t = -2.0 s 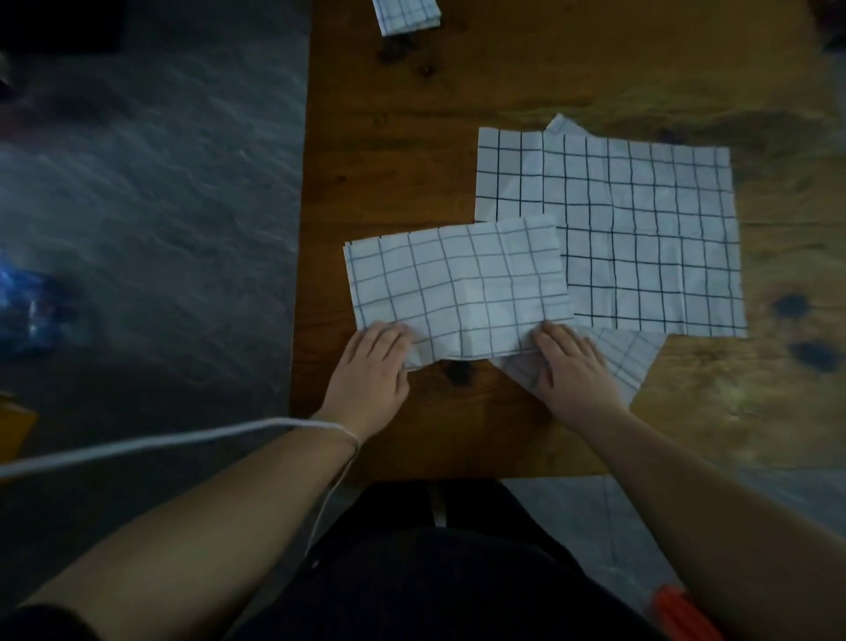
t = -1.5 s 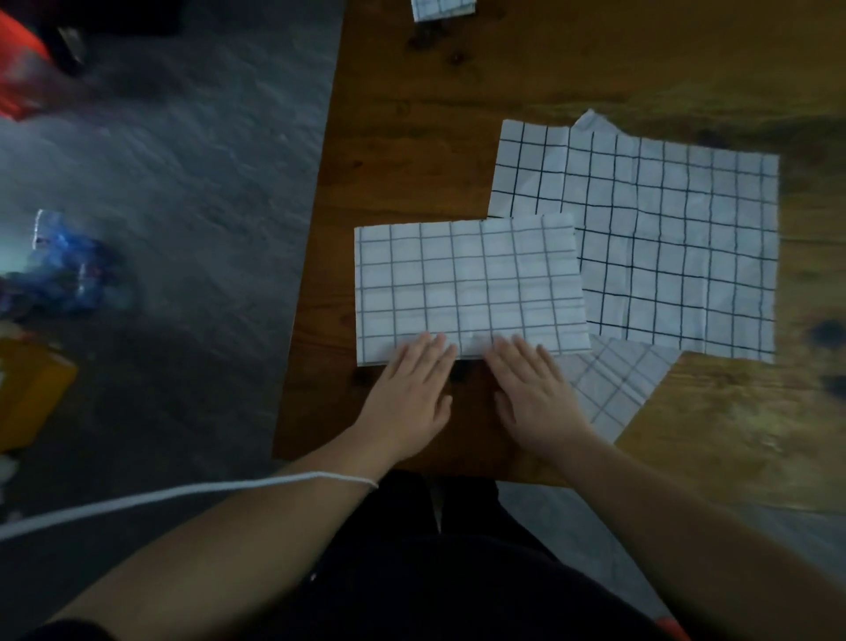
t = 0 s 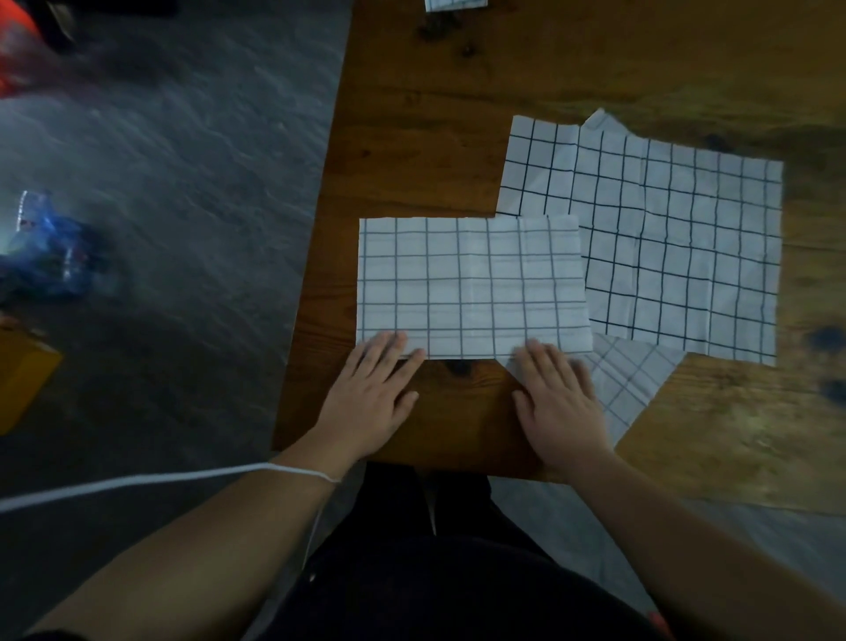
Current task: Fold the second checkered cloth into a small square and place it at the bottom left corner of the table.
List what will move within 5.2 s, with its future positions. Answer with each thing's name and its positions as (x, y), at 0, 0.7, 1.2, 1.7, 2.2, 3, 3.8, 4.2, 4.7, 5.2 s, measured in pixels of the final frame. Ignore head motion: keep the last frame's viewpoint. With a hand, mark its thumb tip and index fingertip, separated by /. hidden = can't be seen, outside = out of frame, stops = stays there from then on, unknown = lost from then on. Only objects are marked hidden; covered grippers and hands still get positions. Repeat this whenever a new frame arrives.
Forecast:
white cloth with gray checks: (473, 287) (469, 290) (462, 296) (446, 347) (394, 365) (393, 362) (396, 363) (388, 373) (398, 334) (406, 321)
left hand: (414, 389)/(417, 349) (439, 400)/(443, 359) (412, 372)/(419, 359) (410, 411)/(388, 402) (334, 419)/(332, 375) (347, 395)/(350, 349) (317, 455)/(347, 424) (312, 430)/(329, 417) (330, 318)/(317, 298) (350, 360)/(364, 327)
right hand: (520, 389)/(525, 347) (561, 387)/(567, 347) (525, 375)/(518, 369) (431, 438)/(426, 437) (441, 436)/(433, 391) (440, 416)/(439, 368) (469, 477)/(450, 434) (478, 450)/(466, 450) (478, 309)/(473, 323) (460, 329)/(450, 309)

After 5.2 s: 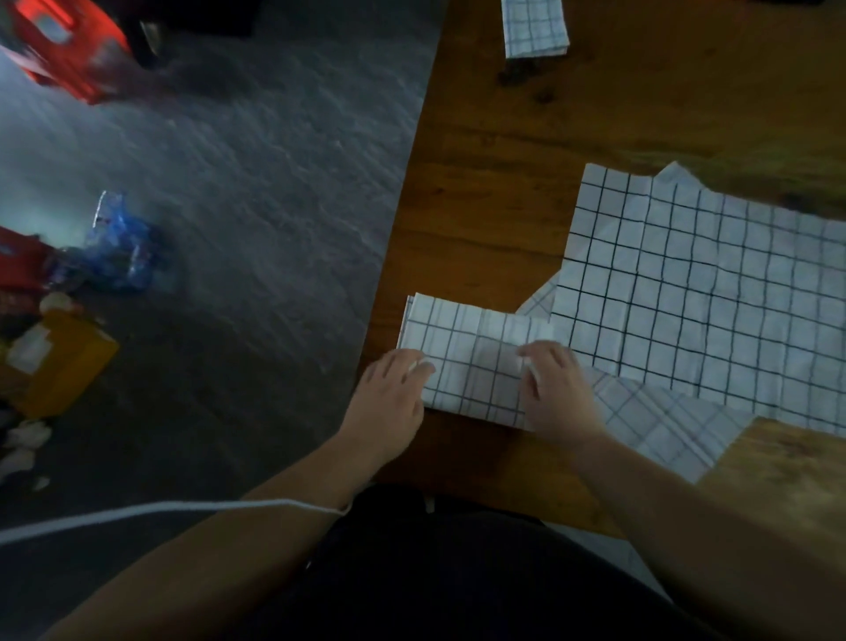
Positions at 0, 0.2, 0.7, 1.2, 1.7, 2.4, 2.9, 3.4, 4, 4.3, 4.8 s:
white cloth with gray checks: (473, 361) (470, 358) (465, 359) (463, 366) (466, 368) (464, 370) (462, 373) (465, 371) (457, 369) stops
left hand: (417, 393)/(432, 363) (430, 415)/(442, 376) (418, 440)/(425, 386) (407, 454)/(414, 399) (413, 455)/(417, 401) (410, 457)/(410, 402) (427, 464)/(425, 404) (402, 462)/(407, 412) (398, 459)/(398, 409) (436, 463)/(436, 409) (402, 449)/(409, 404)
right hand: (527, 374)/(517, 352) (504, 413)/(495, 392) (486, 430)/(492, 386) (475, 467)/(479, 417) (480, 468)/(487, 419) (484, 470)/(490, 421) (493, 465)/(510, 421) (513, 476)/(525, 429) (527, 481)/(543, 433) (453, 465)/(460, 415) (494, 449)/(505, 415)

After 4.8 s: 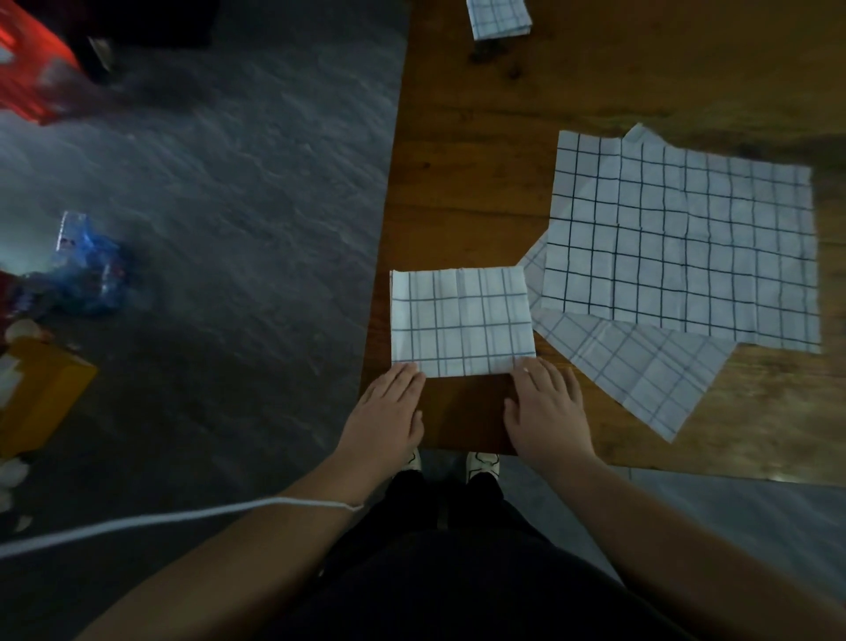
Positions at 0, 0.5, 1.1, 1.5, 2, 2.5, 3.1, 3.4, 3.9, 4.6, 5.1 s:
white cloth with gray checks: (461, 322) (461, 321) (460, 326) (462, 355) (455, 376) (457, 376) (475, 347) (475, 345) (476, 343) (475, 346) (483, 348)
left hand: (422, 405)/(423, 364) (396, 362)/(400, 331) (395, 381)/(435, 345) (406, 388)/(432, 363) (420, 437)/(439, 396) (403, 420)/(432, 379) (428, 345)/(419, 294) (461, 403)/(473, 356) (461, 416)/(468, 365) (431, 400)/(437, 369) (493, 335)/(502, 308)
right hand: (509, 396)/(514, 365) (443, 383)/(439, 357) (472, 379)/(466, 371) (504, 402)/(494, 364) (495, 452)/(486, 397) (493, 447)/(479, 401) (537, 348)/(550, 331) (498, 419)/(490, 386) (496, 413)/(489, 370) (519, 393)/(518, 373) (526, 352)/(527, 347)

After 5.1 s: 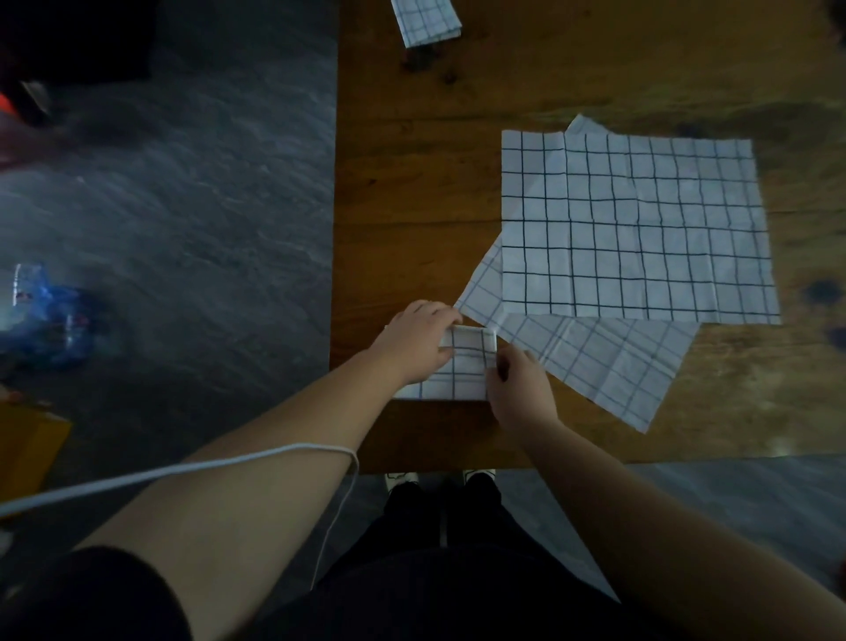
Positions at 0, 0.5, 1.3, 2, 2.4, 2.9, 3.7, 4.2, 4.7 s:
white cloth with gray checks: (447, 363) (485, 381) (201, 395) outside outside outside outside outside outside
left hand: (455, 350)/(462, 320) (471, 355)/(453, 335) (150, 368)/(162, 360) outside outside outside outside outside outside
right hand: (490, 363)/(491, 356) (516, 347)/(519, 348) (245, 314)/(230, 327) outside (20, 74)/(16, 81) outside outside outside outside

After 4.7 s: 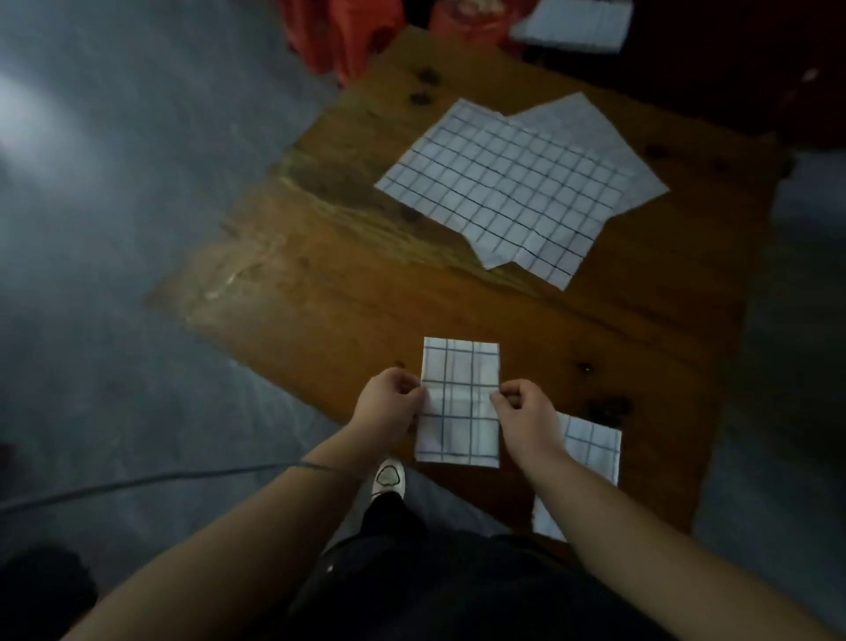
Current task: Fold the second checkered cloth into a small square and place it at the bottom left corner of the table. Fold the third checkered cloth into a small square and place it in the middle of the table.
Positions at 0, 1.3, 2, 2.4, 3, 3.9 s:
left hand: (424, 387)/(423, 387) outside outside outside outside outside
right hand: (493, 387)/(497, 385) outside outside outside outside outside

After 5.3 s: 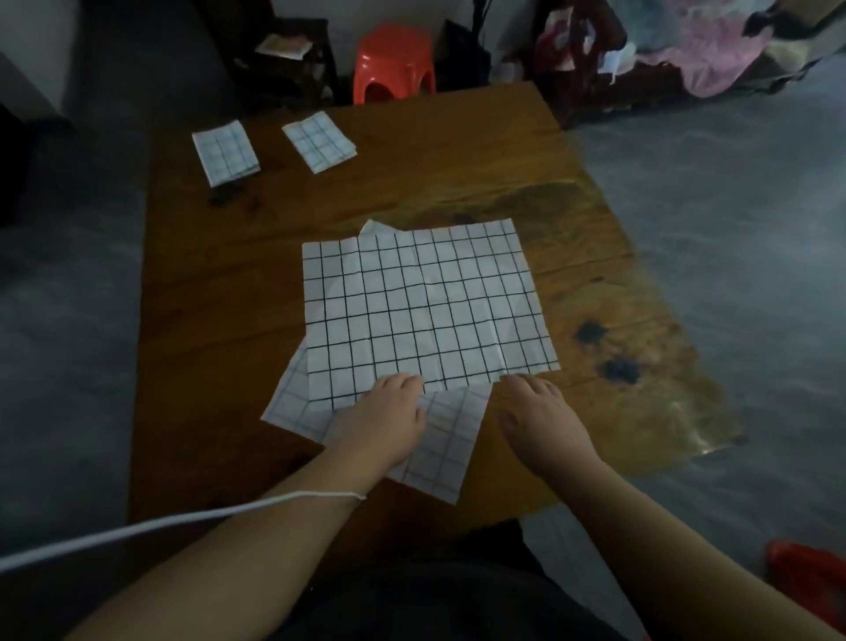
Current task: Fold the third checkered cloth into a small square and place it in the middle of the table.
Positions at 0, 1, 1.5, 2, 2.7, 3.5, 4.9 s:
white cloth with black grid: (423, 311) (462, 303) (408, 326) (306, 339) (375, 333) (363, 321) (357, 385)
left hand: (421, 403)/(420, 372) (503, 356)/(500, 336) (368, 304)/(354, 300) (224, 276)/(240, 279) (287, 265)/(284, 271) (346, 441)/(352, 403) (247, 378)/(230, 357)
right hand: (504, 407)/(504, 373) (522, 333)/(514, 325) (497, 310)/(495, 265) (403, 232)/(412, 238) (424, 214)/(434, 209) (462, 412)/(440, 388) (418, 309)/(416, 314)

